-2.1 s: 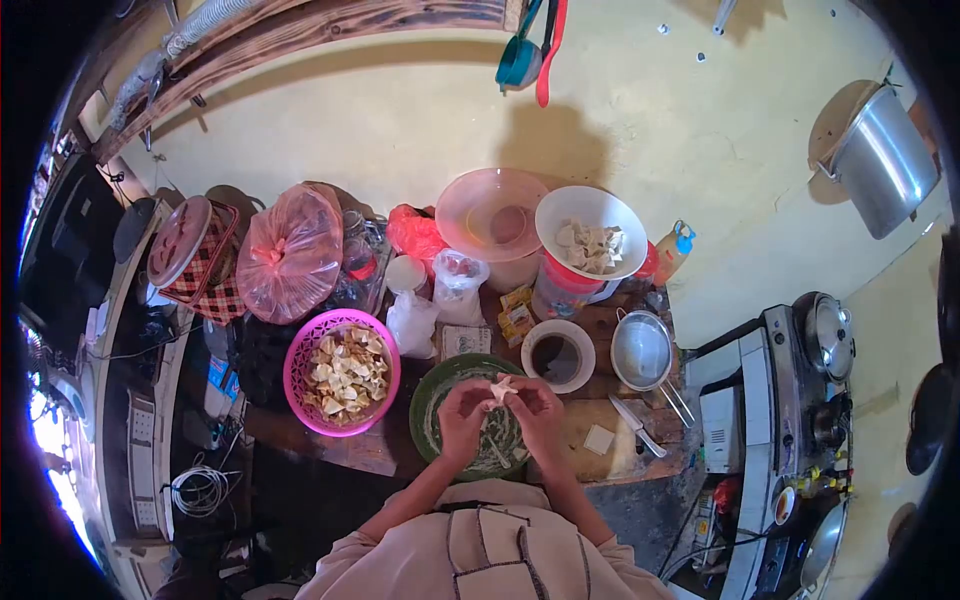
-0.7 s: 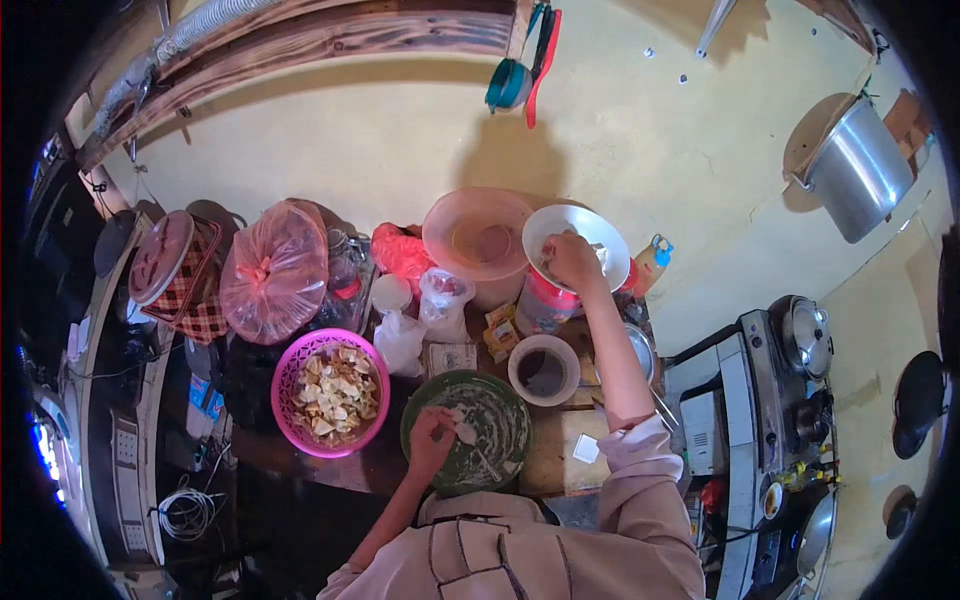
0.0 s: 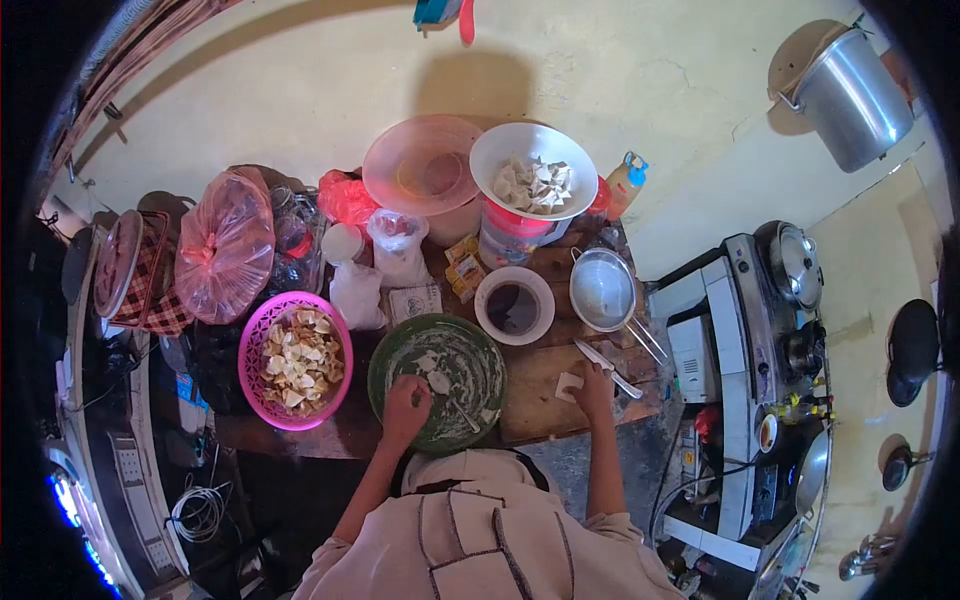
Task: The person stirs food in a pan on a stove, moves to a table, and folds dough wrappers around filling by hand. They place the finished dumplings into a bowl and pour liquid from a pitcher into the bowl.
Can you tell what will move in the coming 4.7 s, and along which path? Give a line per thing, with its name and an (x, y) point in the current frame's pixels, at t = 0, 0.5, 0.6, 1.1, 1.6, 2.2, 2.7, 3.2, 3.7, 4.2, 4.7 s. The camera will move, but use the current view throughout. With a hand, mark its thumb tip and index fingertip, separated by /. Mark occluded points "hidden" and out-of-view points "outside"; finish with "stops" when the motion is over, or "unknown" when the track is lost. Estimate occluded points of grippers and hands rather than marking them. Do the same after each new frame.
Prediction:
white dough dumpling wrapper: (569, 385) (579, 372) (551, 368) (434, 389) (422, 400) (399, 387) (393, 409) (394, 405) (394, 406) (391, 404) (421, 385)
batter-coated metal spoon: (451, 397) (451, 397) (451, 397) hidden hidden (443, 390) (446, 387) (450, 372) (444, 391) (451, 397) (453, 388)
left hand: (424, 395)/(423, 390) (423, 394)/(424, 386) (427, 391)/(430, 381) (422, 387)/(425, 374) (411, 384)/(412, 376) (392, 388)/(389, 385) (387, 409)/(379, 402) (388, 403)/(386, 401) (388, 405)/(385, 402) (385, 405)/(377, 401) (408, 381)/(418, 381)
right hand: (571, 388)/(584, 368) (581, 375)/(588, 369) (561, 365)/(566, 357) (447, 385)/(444, 377) (432, 391)/(430, 385) (458, 407)/(466, 399) (465, 398)/(466, 391) (464, 388)/(457, 374) (459, 408)/(456, 392) (472, 411)/(469, 403) (475, 403)/(467, 391)

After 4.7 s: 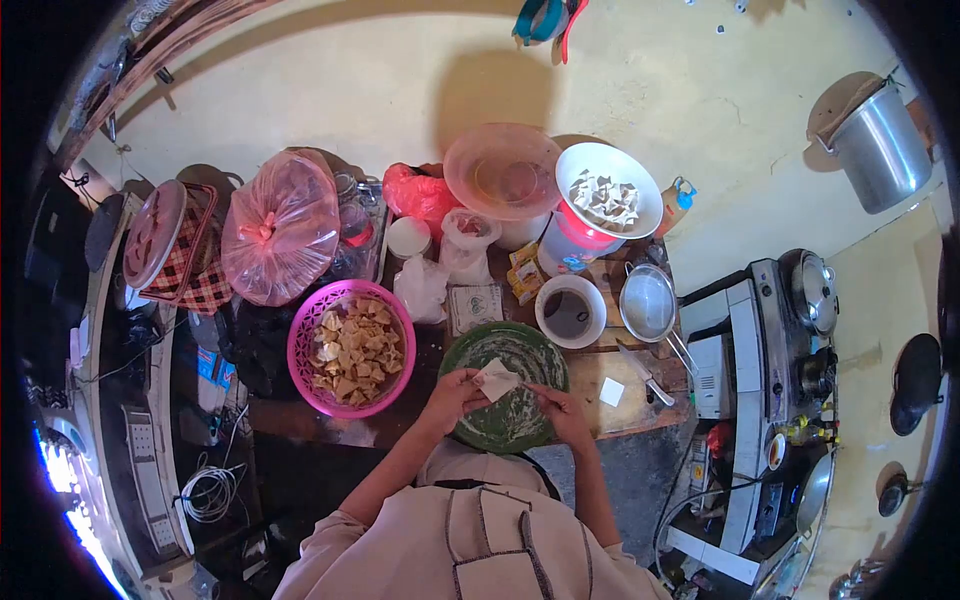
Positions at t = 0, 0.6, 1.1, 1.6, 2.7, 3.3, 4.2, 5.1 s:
white dough dumpling wrapper: (495, 379) (490, 374) (489, 367) (493, 362) (501, 363) (503, 361) (492, 358) (512, 355)
batter-coated metal spoon: (519, 384) (521, 379) (521, 368) (520, 364) (527, 366) (530, 364) (548, 368) (519, 397)
left hand: (480, 376)/(487, 376) (478, 371)/(485, 370) (477, 367)/(480, 358) (482, 367)/(486, 350) (489, 366)/(493, 350) (493, 362)/(498, 348) (483, 358)/(488, 344) (495, 358)/(503, 346)
right hand: (539, 400)/(530, 388) (543, 405)/(534, 387) (548, 400)/(535, 379) (545, 393)/(534, 371) (550, 394)/(542, 375) (553, 392)/(547, 372) (567, 397)/(563, 383) (518, 366)/(522, 362)

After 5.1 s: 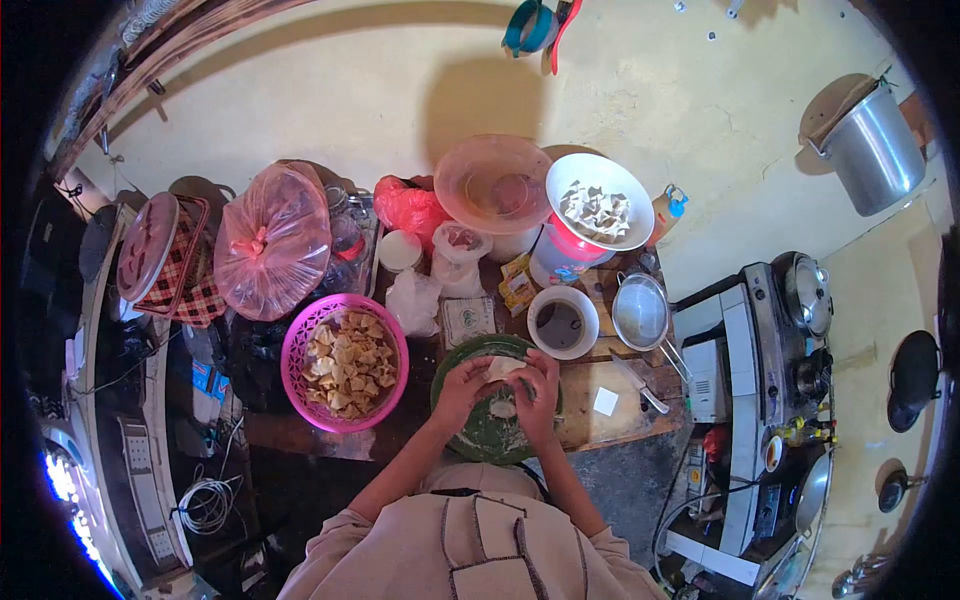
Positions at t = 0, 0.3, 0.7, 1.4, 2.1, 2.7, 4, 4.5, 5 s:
left hand: (488, 372)/(495, 360) (494, 371)/(499, 361) (487, 371)/(492, 362) (489, 366)/(490, 345) (495, 366)/(493, 350) (502, 381)/(501, 368) (508, 385)/(506, 377) (509, 381)/(502, 354) (506, 383)/(503, 367)

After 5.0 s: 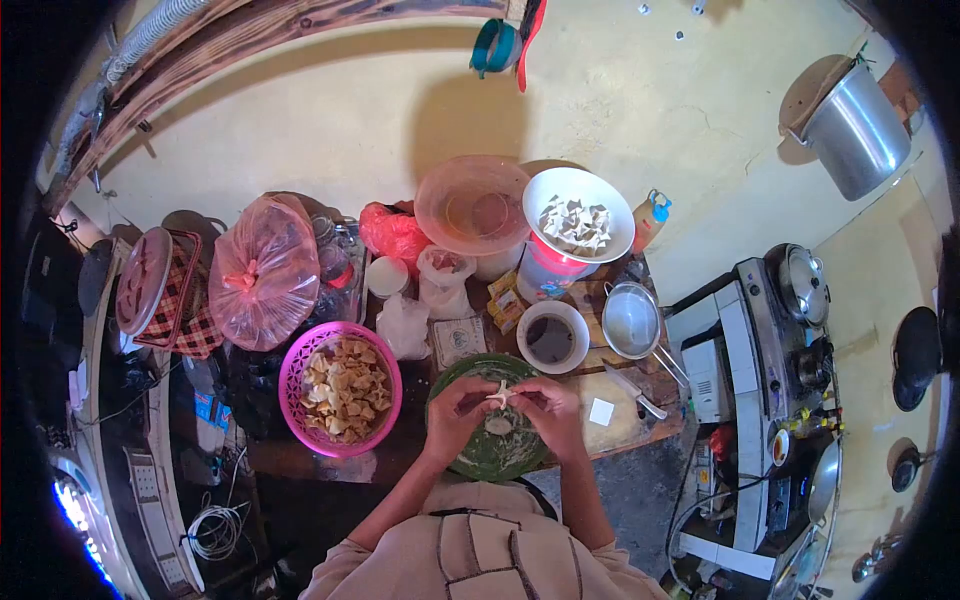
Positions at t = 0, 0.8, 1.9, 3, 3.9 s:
white dough dumpling wrapper: (501, 393) (592, 191) hidden hidden hidden
translucent pink plastic bowl: (474, 206) (474, 206) (474, 206) (461, 206) (380, 239)
left hand: (492, 402)/(488, 387) (423, 424)/(418, 414) (434, 445)/(431, 445) (412, 447)/(409, 444) (411, 456)/(410, 456)
right hand: (513, 403)/(514, 390) (596, 199)/(595, 186) (539, 406)/(543, 404) (432, 262)/(436, 257) (425, 264)/(414, 278)

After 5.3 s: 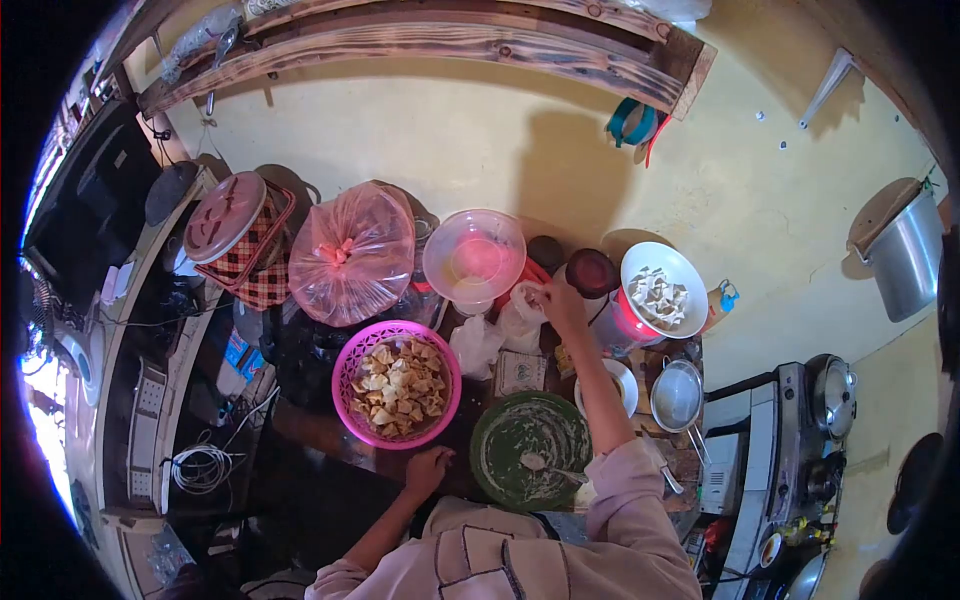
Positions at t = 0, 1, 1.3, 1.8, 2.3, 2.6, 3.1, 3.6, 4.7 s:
flour-dusted metal spoon: (533, 295) (494, 335) (484, 347) (492, 344) (507, 343) (509, 343) (520, 341) (527, 339) (540, 435)
left hand: (447, 455)/(449, 454) (464, 374)/(452, 330) (466, 373)/(456, 329) (473, 375)/(478, 324) (470, 376)/(471, 341) (474, 352)/(461, 343) (462, 347)/(455, 347) (462, 348)/(456, 349) (485, 409)/(481, 408)
right hand: (538, 298)/(543, 295) (507, 330)/(507, 327) (489, 347)/(489, 343) (507, 337)/(508, 333) (528, 330)/(523, 333) (531, 333)/(525, 335) (542, 329)/(536, 333) (547, 325)/(540, 329) (572, 437)/(571, 436)

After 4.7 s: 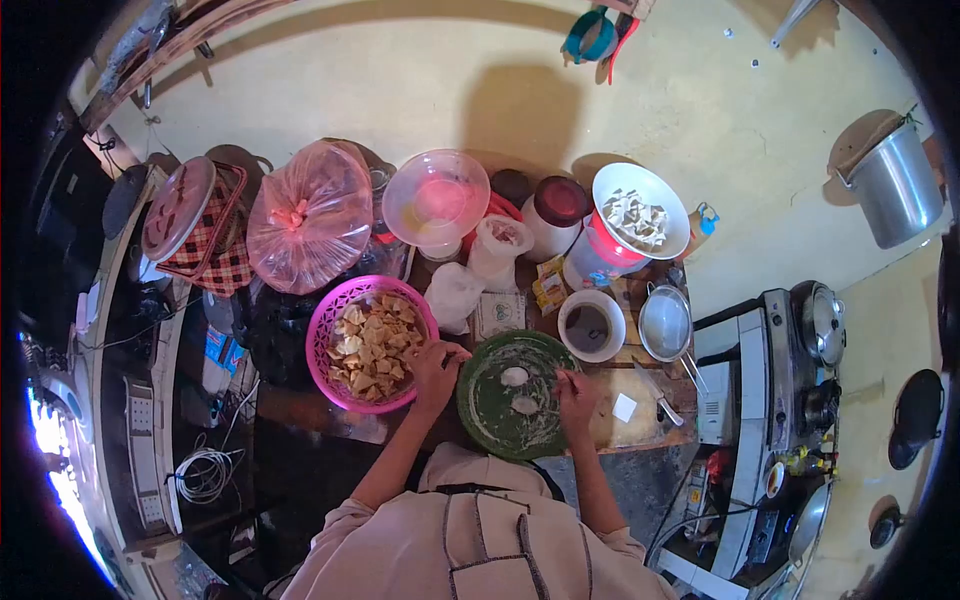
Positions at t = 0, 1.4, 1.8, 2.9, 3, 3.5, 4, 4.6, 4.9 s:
flour-dusted metal spoon: (528, 376) (470, 287) (483, 287) (501, 274) (503, 273) (520, 313) (530, 368) (458, 284) (460, 290)
left hand: (466, 355)/(461, 355) (446, 318)/(444, 276) (449, 309)/(444, 284) (435, 284)/(431, 278) stops
right hand: (562, 375)/(561, 374) (470, 283)/(473, 280) (497, 274)/(492, 275) (521, 257)/(515, 264) (524, 256)/(518, 263) (580, 300)/(573, 305) (550, 380)/(550, 376) (470, 281)/(469, 277) (463, 284)/(465, 282)

